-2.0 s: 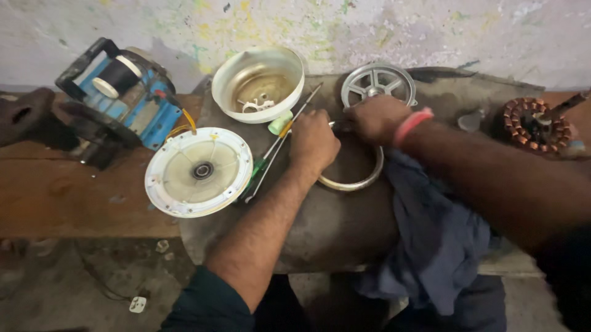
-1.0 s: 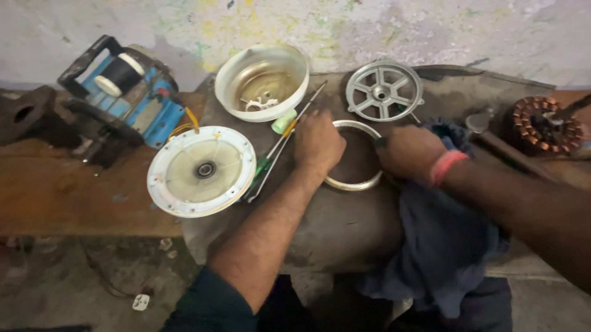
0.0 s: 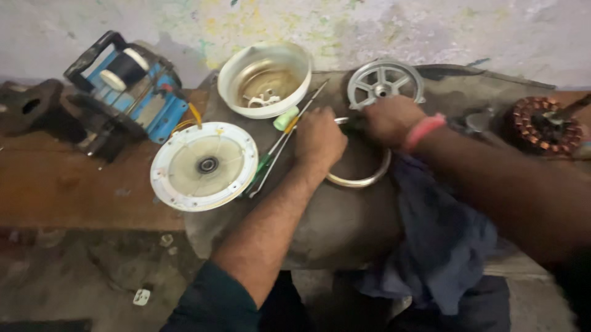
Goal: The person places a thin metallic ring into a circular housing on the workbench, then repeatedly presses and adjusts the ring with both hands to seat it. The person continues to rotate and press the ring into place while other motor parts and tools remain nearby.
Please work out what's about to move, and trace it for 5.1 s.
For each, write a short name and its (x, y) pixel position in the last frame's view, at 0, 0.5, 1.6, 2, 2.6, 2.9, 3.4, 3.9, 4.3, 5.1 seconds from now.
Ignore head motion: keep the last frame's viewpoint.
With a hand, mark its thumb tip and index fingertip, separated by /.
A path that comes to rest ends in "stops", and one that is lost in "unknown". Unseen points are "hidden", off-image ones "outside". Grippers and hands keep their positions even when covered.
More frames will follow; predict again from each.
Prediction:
thin metal rotor ring: (355, 152) (358, 153) (358, 154) (352, 154) (355, 153) (363, 123) (366, 134) (369, 133) (358, 161) (357, 164)
folded piece of sandpaper: (356, 123) (348, 119) (346, 122) (382, 146) (425, 140) (428, 140) (426, 140) (424, 141) (433, 143) (410, 138)
left hand: (336, 129)/(333, 121) (337, 131)/(333, 121) (334, 132)/(332, 123) (335, 125)/(333, 109) (376, 190)/(362, 178) (358, 120)/(347, 132) (351, 124)/(345, 142) (362, 122)/(353, 100) (344, 125)/(332, 123) (370, 141)/(366, 133)
right hand: (368, 126)/(377, 127) (363, 121)/(368, 121) (362, 125)/(366, 124) (387, 154)/(397, 158) (432, 119)/(419, 128) (434, 115)/(427, 132) (430, 115)/(420, 131) (429, 120)/(414, 129) (438, 117)/(422, 126) (401, 140)/(406, 140)

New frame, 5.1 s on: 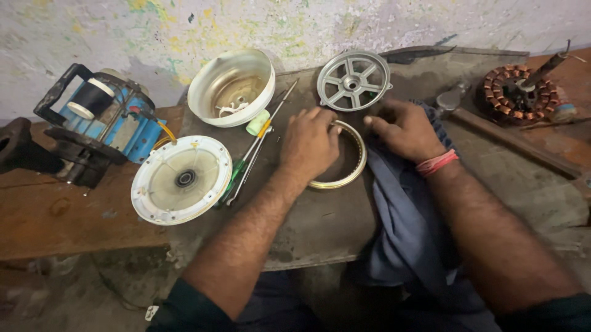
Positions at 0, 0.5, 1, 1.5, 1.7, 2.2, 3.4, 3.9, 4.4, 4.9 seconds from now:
folded piece of sandpaper: (379, 120) (366, 121) (386, 101) (344, 123) (345, 122) (353, 129) (333, 121) (344, 126) (354, 136) (358, 136)
left hand: (336, 129)/(332, 122) (358, 118)/(357, 112) (333, 114)/(324, 102) (323, 128)/(319, 119) (322, 126)/(319, 117) (312, 126)/(320, 121) (311, 127)/(313, 107) (312, 124)/(313, 103) (310, 126)/(309, 98) (310, 126)/(309, 109)
right hand: (370, 123)/(376, 122) (377, 135)/(380, 116) (393, 113)/(394, 102) (348, 131)/(350, 123) (345, 134)/(358, 119) (354, 132)/(360, 133) (340, 122)/(339, 116) (349, 128)/(358, 128) (358, 131)/(366, 133) (360, 135)/(373, 137)

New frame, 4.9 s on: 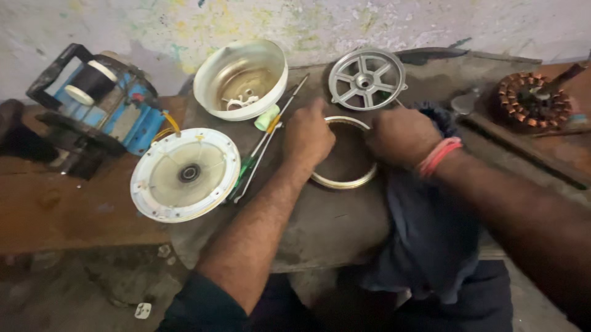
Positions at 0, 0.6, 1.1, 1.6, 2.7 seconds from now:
right hand: (371, 136)/(383, 138) (368, 138)/(382, 136) (372, 138)/(382, 138) (365, 134)/(370, 128) (373, 132)/(376, 134)

